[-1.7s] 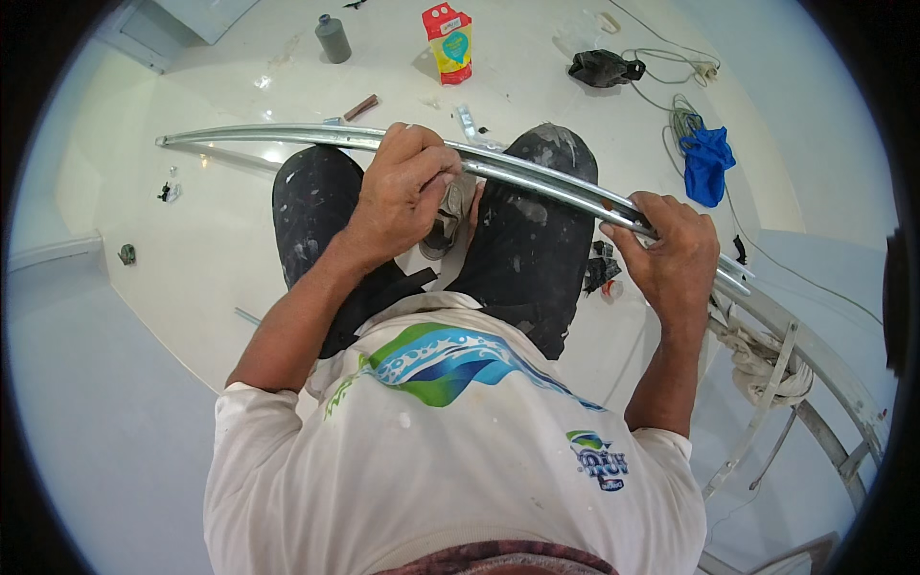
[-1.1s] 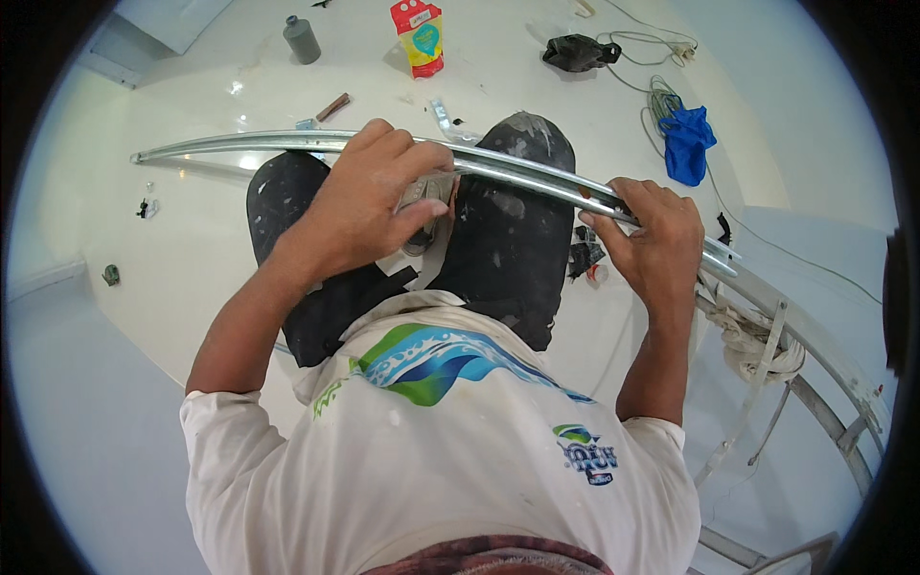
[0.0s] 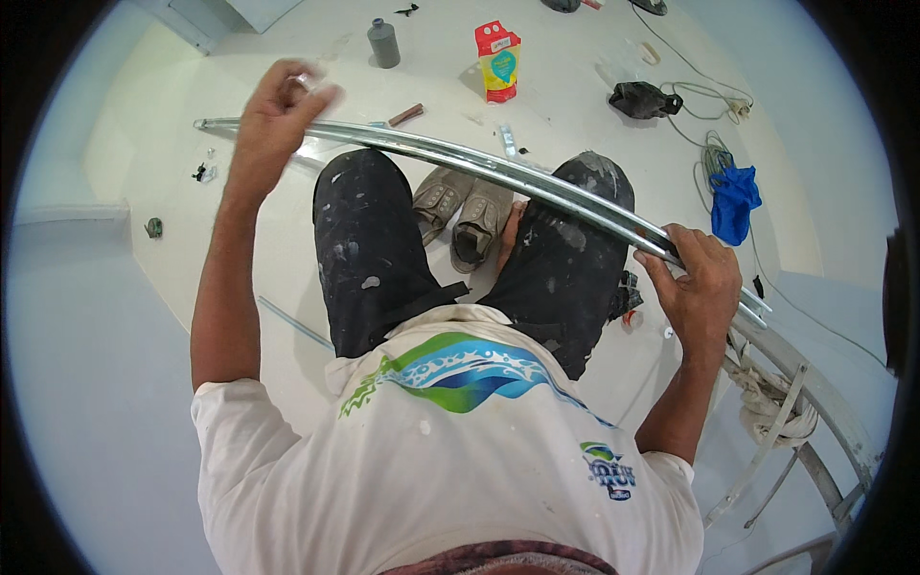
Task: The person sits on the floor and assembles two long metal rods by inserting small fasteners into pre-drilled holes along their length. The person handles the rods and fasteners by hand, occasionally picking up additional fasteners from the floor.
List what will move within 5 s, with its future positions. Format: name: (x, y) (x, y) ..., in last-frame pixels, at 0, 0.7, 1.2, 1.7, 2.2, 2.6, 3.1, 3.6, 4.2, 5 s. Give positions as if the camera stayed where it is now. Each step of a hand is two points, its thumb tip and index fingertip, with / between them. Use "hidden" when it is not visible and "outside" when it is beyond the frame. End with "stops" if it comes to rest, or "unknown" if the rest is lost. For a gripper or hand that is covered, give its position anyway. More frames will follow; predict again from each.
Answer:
long silver metal rail: (486, 167) (466, 162) (447, 154) (447, 154) (458, 157) (487, 164) (499, 174) (470, 157) (443, 153) (452, 155)
clear plastic wrapping strip: (310, 83) (341, 102) (351, 91) (338, 92) (296, 85) (475, 144) (487, 155) (370, 88) (287, 76) (365, 133)
left hand: (322, 90)/(316, 89) (342, 121)/(329, 116) (356, 104)/(347, 103) (336, 101)/(345, 89) (298, 95)/(315, 83) (475, 155)/(470, 145) (477, 144)/(472, 137) (360, 57)/(372, 64) (291, 93)/(285, 103) (370, 142)/(360, 142)
right hand: (644, 261)/(669, 232) (507, 170)/(489, 158) (507, 168)/(492, 159) (510, 167)/(493, 157) (495, 163)/(496, 150) (493, 139)/(509, 139) (501, 158)/(506, 154) (470, 154)/(484, 138) (480, 186)/(484, 156) (476, 187)/(484, 160)

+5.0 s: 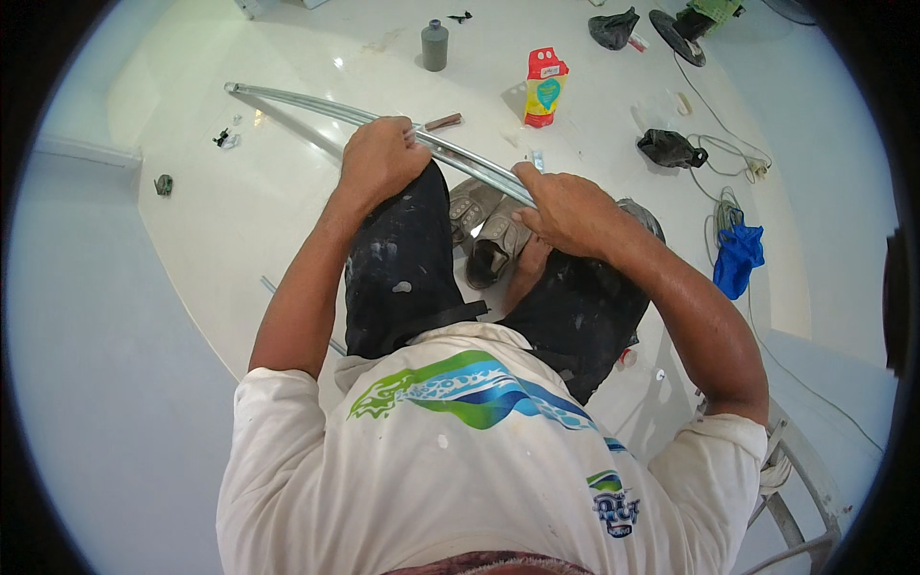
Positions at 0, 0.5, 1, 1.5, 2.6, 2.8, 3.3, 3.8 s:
long silver metal rail: (500, 178) (499, 178) (538, 177) (610, 225) (593, 211) stops
clear plastic wrapping strip: (415, 137) (432, 154) (481, 138) (574, 204) (581, 188) (579, 184) (554, 209) (559, 200)
left hand: (420, 148)/(408, 145) (435, 160)/(440, 144) (490, 164)/(489, 153) (565, 212)/(573, 202) (569, 205)/(567, 199) (568, 208)/(567, 202) (550, 200)/(554, 193) (548, 204)/(565, 201)
right hand: (519, 215)/(530, 189) (519, 215)/(527, 188) (566, 213)/(570, 190) (672, 275)/(663, 241) (605, 218)/(604, 203) (594, 224)/(593, 205) (559, 269)/(567, 247) (621, 244)/(646, 210)

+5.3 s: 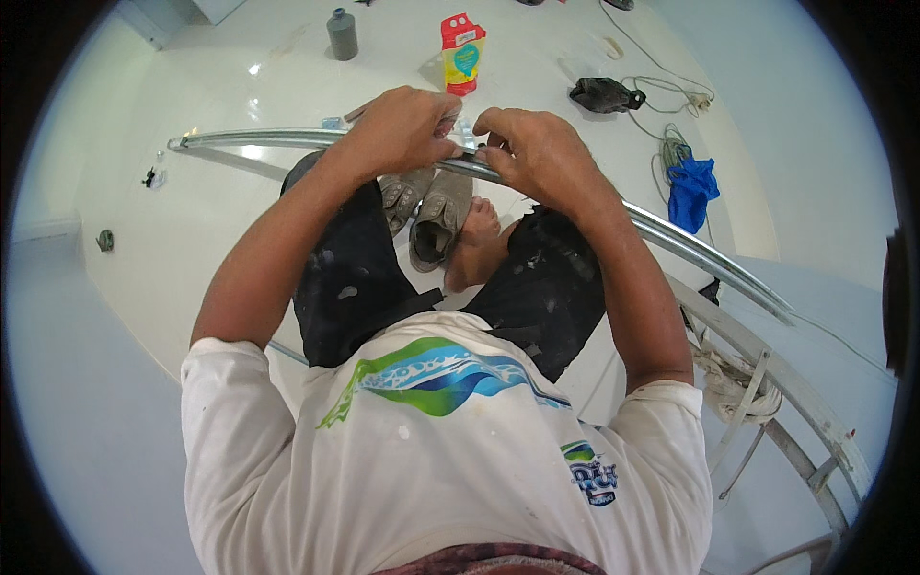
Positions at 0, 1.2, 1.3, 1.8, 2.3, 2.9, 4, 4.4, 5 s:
long silver metal rail: (500, 170) (496, 173) (494, 173) (495, 175) (500, 173) (409, 158) stops
clear plastic wrapping strip: (457, 126) (432, 126) (438, 140) (437, 124) (420, 113) (432, 107) (525, 188) (487, 199) (466, 238)
left hand: (447, 156)/(433, 129) (426, 128)/(430, 116) (427, 126)/(434, 113) (440, 147)/(454, 119) (428, 114)/(435, 105) (404, 72)/(452, 78) (480, 239)/(492, 179) (466, 198)/(472, 166) (450, 224)/(486, 216)
right hand: (492, 152)/(490, 134) (467, 144)/(473, 142) (457, 151)/(465, 148) (461, 132)/(472, 134) (505, 130)/(501, 125) (467, 109)/(466, 95) (557, 165)/(552, 164) (489, 220)/(485, 202) (476, 262)/(484, 221)

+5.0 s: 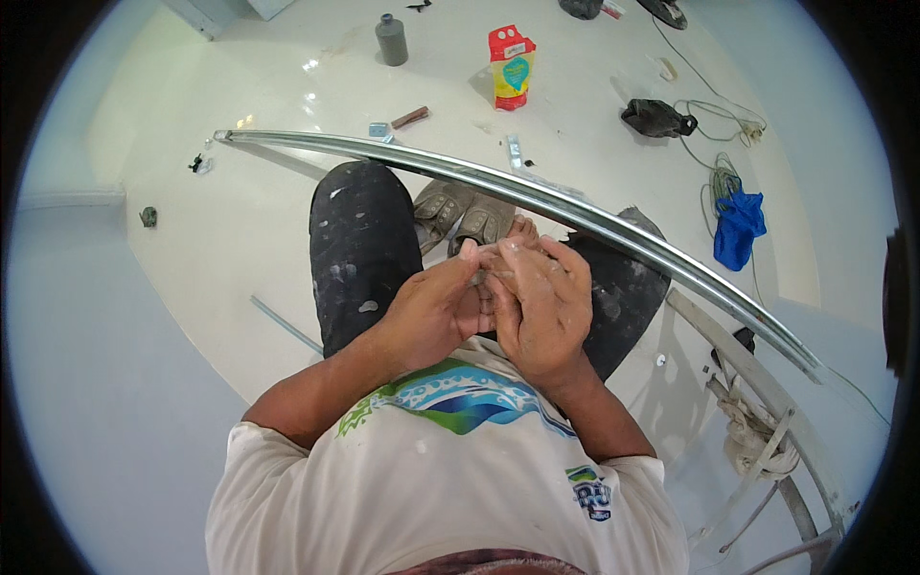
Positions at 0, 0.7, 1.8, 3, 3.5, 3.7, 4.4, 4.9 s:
long silver metal rail: (532, 194) (575, 213) (592, 219) (597, 228) (595, 224) (604, 217) (700, 265) (695, 264)
clear plastic wrapping strip: (489, 263) (644, 317) hidden hidden hidden hidden hidden hidden
left hand: (473, 247)/(515, 240) (444, 187)/(463, 178) (547, 200)/(543, 194) (516, 273)/(517, 262) (526, 289)/(537, 280) (465, 197)/(486, 135) (534, 212)/(563, 173) (528, 211)/(563, 176)
right hand: (497, 288)/(506, 249) (647, 327)/(651, 315) (644, 317)/(649, 312) (652, 274)/(686, 244) (665, 263)/(688, 251) (717, 244)/(721, 259) (797, 329)/(806, 322) (770, 319)/(775, 315)

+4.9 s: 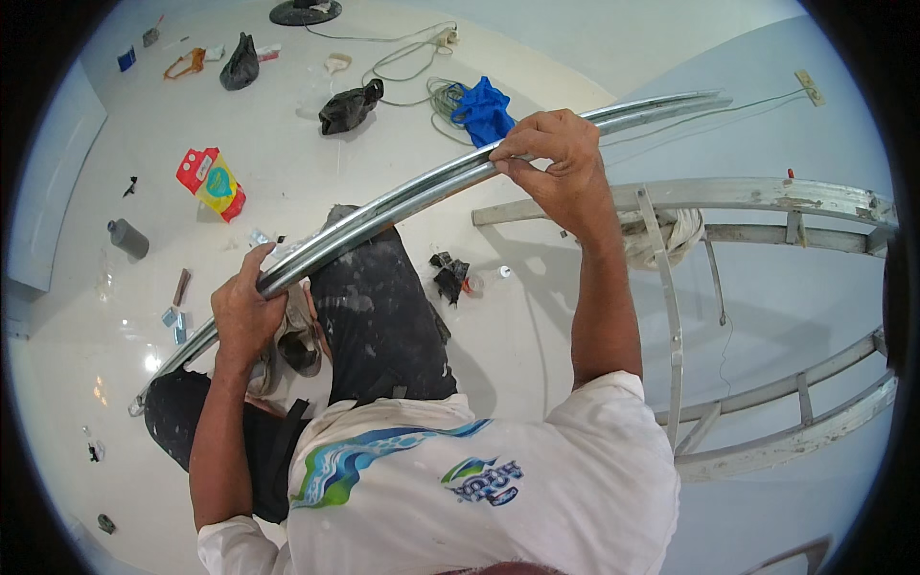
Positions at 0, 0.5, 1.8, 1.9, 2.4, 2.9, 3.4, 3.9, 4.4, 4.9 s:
long silver metal rail: (402, 201) (402, 205) (409, 216) (409, 218) (378, 247) (379, 251) (386, 250) (384, 251) (373, 255) (356, 264)
left hand: (274, 291)/(269, 245) (278, 295)/(270, 246) (269, 321)/(267, 270) (271, 322)/(268, 271) (310, 285)/(295, 251) (344, 271)/(345, 260) (347, 266)/(335, 240) (330, 263)/(351, 237) (314, 254)/(326, 238) (314, 254)/(312, 224)
right hand: (505, 165)/(502, 160) (506, 170)/(503, 168) (485, 253)/(483, 247) (478, 256)/(476, 252) (437, 269)/(442, 268) (433, 225)/(437, 221) (425, 232)/(425, 218) (412, 230)/(424, 226) (405, 232)/(414, 228) (344, 254)/(349, 247)

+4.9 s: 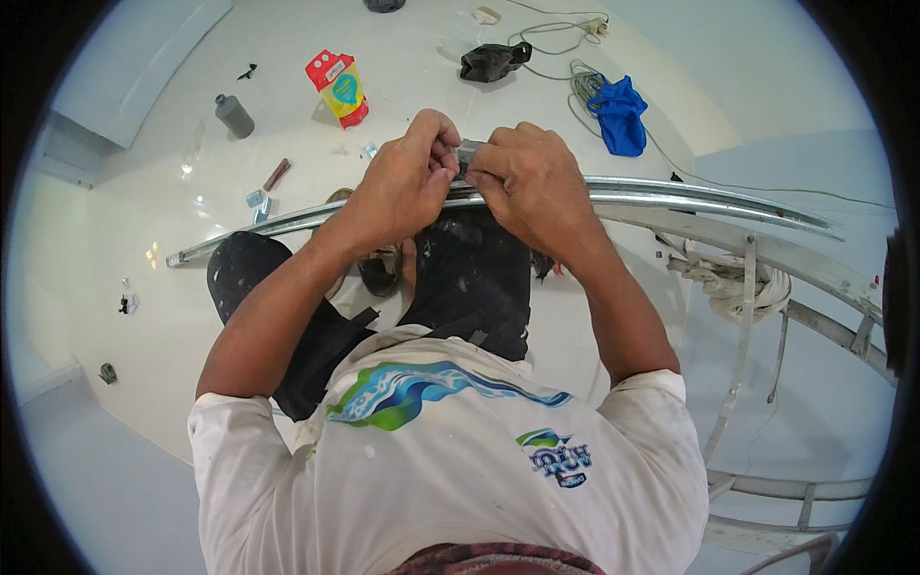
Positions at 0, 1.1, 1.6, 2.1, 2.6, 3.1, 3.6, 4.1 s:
long silver metal rail: (489, 193) (475, 203) (462, 202) (472, 200) (474, 200) (465, 203) (452, 203) (446, 200)
left hand: (444, 171)/(452, 142) (443, 176)/(435, 184) (406, 118)/(425, 115) (410, 215)/(427, 207) (403, 220)/(409, 209) (430, 277)/(429, 274) (425, 217)/(436, 234) (474, 289)/(468, 293)
right hand: (477, 181)/(483, 176) (454, 124)/(462, 123) (449, 111)/(445, 101) (446, 112)/(462, 125) (446, 181)/(458, 170) (449, 186)/(464, 174) (459, 200)/(465, 182) (460, 186)/(458, 172)

